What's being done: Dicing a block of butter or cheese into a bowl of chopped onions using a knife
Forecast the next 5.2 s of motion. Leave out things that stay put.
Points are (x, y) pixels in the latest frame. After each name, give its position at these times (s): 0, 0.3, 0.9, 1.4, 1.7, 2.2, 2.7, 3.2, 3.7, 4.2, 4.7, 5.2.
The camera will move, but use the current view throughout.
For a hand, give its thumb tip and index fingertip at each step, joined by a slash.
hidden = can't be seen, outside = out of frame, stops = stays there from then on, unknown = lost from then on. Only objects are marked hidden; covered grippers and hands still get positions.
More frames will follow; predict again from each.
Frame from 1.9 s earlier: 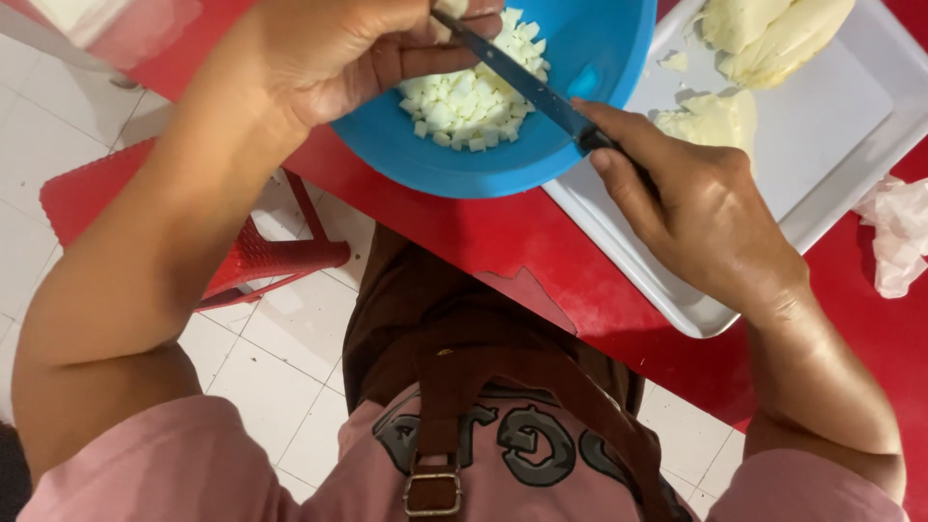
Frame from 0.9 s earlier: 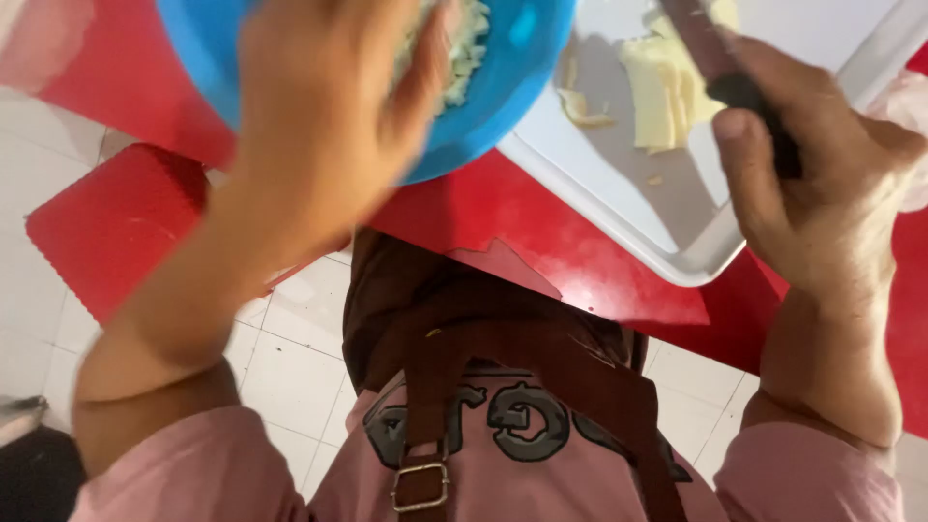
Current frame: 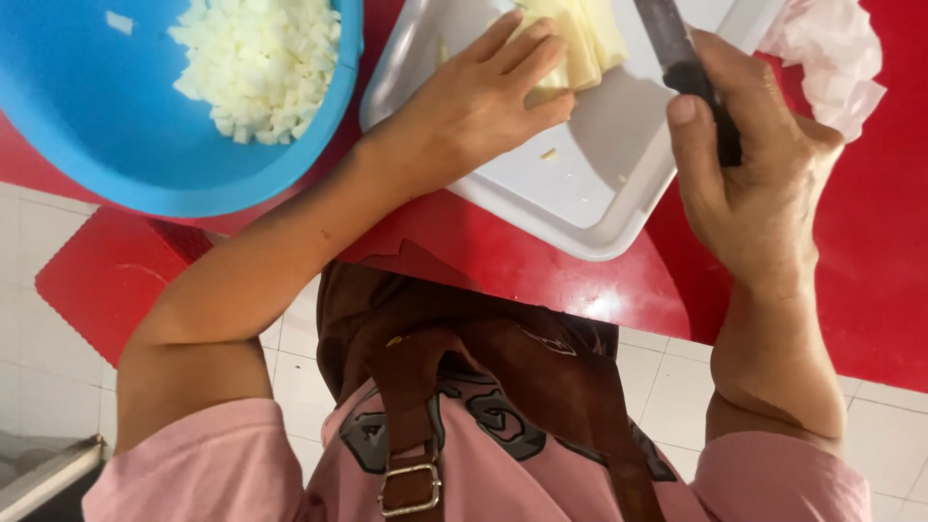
black-handled knife: (679, 61) (663, 69) (624, 87) (609, 83) (614, 85) (543, 131) (548, 136) (552, 138) (553, 137) (551, 134) (548, 133) (545, 143)
pale yellow slab of cheese: (563, 46) (561, 53) (548, 84) (546, 101) (539, 98) (470, 77) (481, 87) (482, 89) (488, 90) (494, 86) stops
left hand: (547, 85)/(560, 98) (528, 82)/(542, 108) (539, 77)/(549, 47) (520, 105)/(543, 76) (521, 100)/(546, 51) (450, 84)/(469, 33) (454, 92)/(479, 33) (457, 98)/(484, 41) (457, 99)/(484, 44) (460, 97)/(484, 38) (463, 89)/(496, 37) (470, 96)/(498, 34)
right hand: (690, 94)/(696, 44) (675, 101)/(676, 48) (595, 134)/(625, 117) (567, 147)/(599, 128) (572, 142)/(603, 127) (584, 175)/(575, 128) (589, 179)/(580, 136) (593, 178)/(582, 142) (594, 174)/(576, 139) (597, 178)/(576, 137) (589, 185)/(578, 137) (592, 191)/(577, 146)

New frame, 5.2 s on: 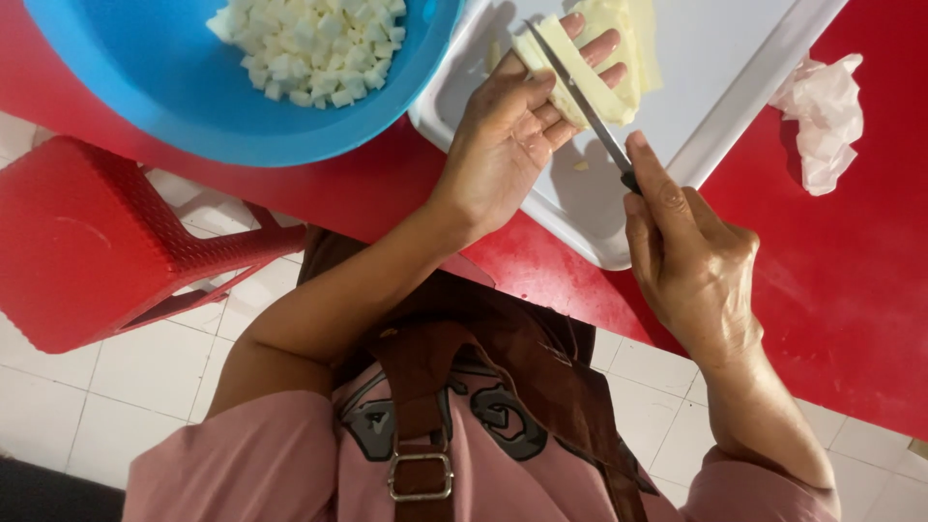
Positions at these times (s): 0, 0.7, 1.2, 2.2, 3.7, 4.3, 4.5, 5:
black-handled knife: (606, 138) (606, 139) (607, 141) (601, 140) (651, 132) (558, 74) (452, 66) (407, 48)
pale yellow slab of cheese: (576, 73) (586, 69) (587, 69) (585, 66) (479, 199) (302, 70) (258, 41) (206, 35)
left hand: (553, 77)/(581, 22) (564, 78)/(589, 16) (559, 72)/(594, 13) (568, 80)/(590, 22) (472, 172)/(506, 154) (279, 3)/(347, 11) outside outside
right hand: (641, 192)/(642, 146) (639, 184)/(636, 143) (632, 199)/(636, 147) (623, 200)/(626, 148) (674, 178)/(679, 131) (592, 141)/(596, 70) (507, 130)/(493, 55) (468, 98)/(436, 37)

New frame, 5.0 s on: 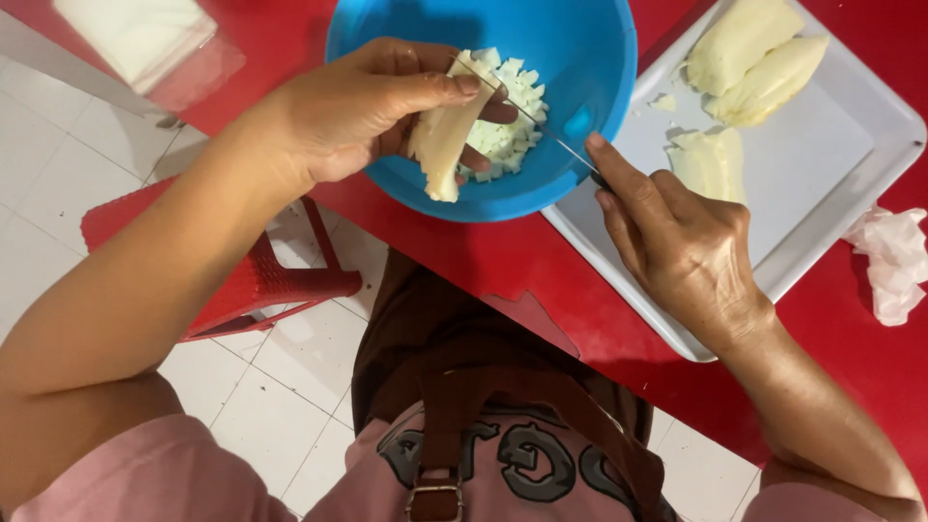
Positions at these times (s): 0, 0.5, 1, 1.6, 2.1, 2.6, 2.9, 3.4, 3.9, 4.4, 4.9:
black-handled knife: (571, 151) (569, 148) (564, 154) (581, 128) (575, 138) (560, 153) (554, 153) (563, 142) (554, 147) (550, 149) (566, 130)
pale yellow slab of cheese: (448, 126) (451, 124) (447, 125) (435, 114) stops
left hand: (479, 95)/(509, 85) (477, 89)/(500, 93) (472, 110)/(497, 93) (470, 99)/(488, 83) (465, 101)/(488, 94) (455, 110)/(480, 96) (457, 108)/(475, 96) (463, 100)/(488, 85) (454, 101)/(481, 79) (456, 101)/(484, 63) (463, 91)/(486, 50)
right hand: (606, 192)/(603, 148) (600, 193)/(601, 142) (602, 200)/(600, 150) (610, 188)/(616, 128) (603, 194)/(604, 138) (595, 202)/(591, 148) (589, 200)/(584, 148) (594, 196)/(591, 136) (591, 198)/(585, 142) (587, 197)/(578, 141) (600, 182)/(587, 131)

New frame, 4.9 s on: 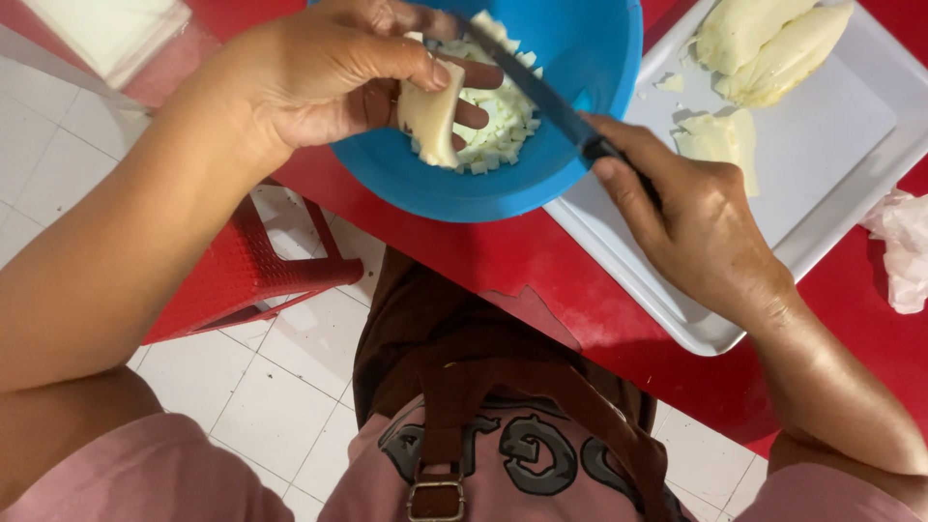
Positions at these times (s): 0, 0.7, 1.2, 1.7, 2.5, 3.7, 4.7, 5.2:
black-handled knife: (566, 119) (525, 77) (533, 46) (548, 32) (559, 118) (536, 135) (565, 108) (548, 120)
pale yellow slab of cheese: (432, 106) (481, 98) (493, 77) (501, 65) (440, 86) (430, 95) (419, 90) (403, 60)
left hand: (454, 79)/(479, 32) (440, 60)/(490, 40) (444, 37)/(472, 47) (477, 73)/(497, 66) (456, 89)/(467, 91) (447, 103)/(465, 94) (439, 92)/(452, 73) (393, 76)/(415, 14)
right hand: (603, 175)/(588, 119) (499, 151)/(538, 90) (476, 139)/(536, 74) (484, 105)/(541, 65) (610, 168)/(605, 121) (583, 185)/(574, 133) (597, 166)/(590, 103) (588, 179)/(579, 122)

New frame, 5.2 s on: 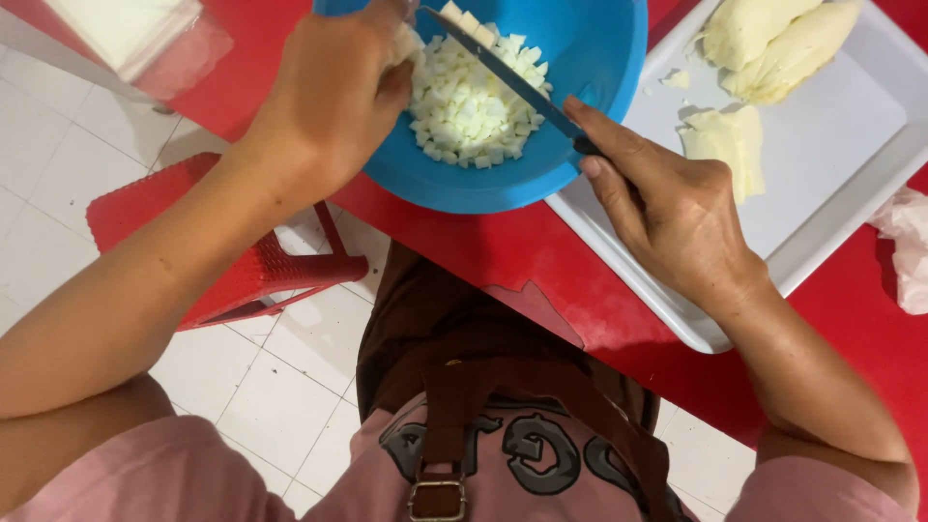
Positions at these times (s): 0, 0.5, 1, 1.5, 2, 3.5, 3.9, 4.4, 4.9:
black-handled knife: (548, 110) (543, 126) (537, 130) (545, 117) (536, 131) (539, 124) (538, 123) (550, 111) (559, 106)
pale yellow slab of cheese: (406, 51) (432, 81) (432, 86) (422, 84) (424, 89) (434, 83) (434, 79) (435, 70) (418, 76)
left hand: (397, 68)/(419, 6) (441, 104)/(468, 83) (445, 102)/(471, 71) (435, 106)/(473, 69) (439, 106)/(470, 68) (417, 86)/(477, 59) (440, 93)/(476, 51) (442, 93)/(467, 52) (438, 45)/(456, 31)
right hand: (588, 170)/(579, 112) (587, 179)/(576, 123) (577, 176)/(562, 123) (589, 173)/(576, 112) (583, 168)/(565, 126) (588, 173)/(571, 122) (584, 169)/(566, 118) (588, 164)/(569, 102) (599, 161)/(583, 102)

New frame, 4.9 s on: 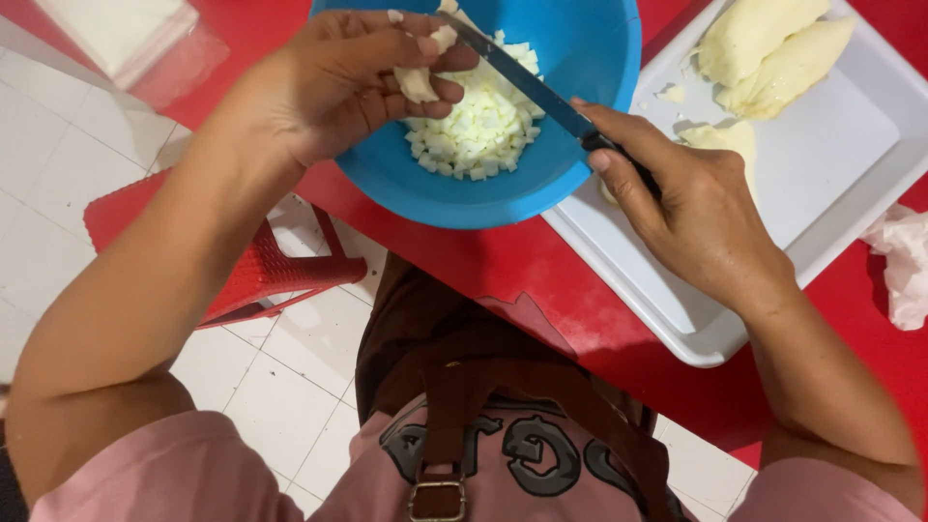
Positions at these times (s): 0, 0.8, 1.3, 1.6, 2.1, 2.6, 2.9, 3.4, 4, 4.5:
black-handled knife: (560, 112) (555, 103) (556, 108) (554, 110) (551, 118) (575, 110) (576, 110) (575, 109) (549, 134) (538, 138)
pale yellow slab of cheese: (419, 80) (405, 96) (399, 97) (400, 93) (399, 96) (414, 59) (422, 35) (430, 51) (431, 71) (432, 77)
left hand: (440, 50)/(457, 35) (440, 37)/(470, 36) (443, 32)/(465, 39) (448, 46)/(451, 34) (445, 46)/(454, 31) (405, 86)/(442, 32) (428, 42)/(452, 32) (436, 67)/(460, 59) (443, 102)/(457, 104) (443, 113)/(458, 105)
right hand: (599, 167)/(584, 107) (593, 164)/(584, 102) (595, 164)/(589, 107) (593, 166)/(586, 112) (590, 174)/(576, 115) (608, 162)/(594, 104) (612, 163)/(596, 108) (611, 163)/(595, 103) (600, 166)/(580, 127) (591, 163)/(574, 129)

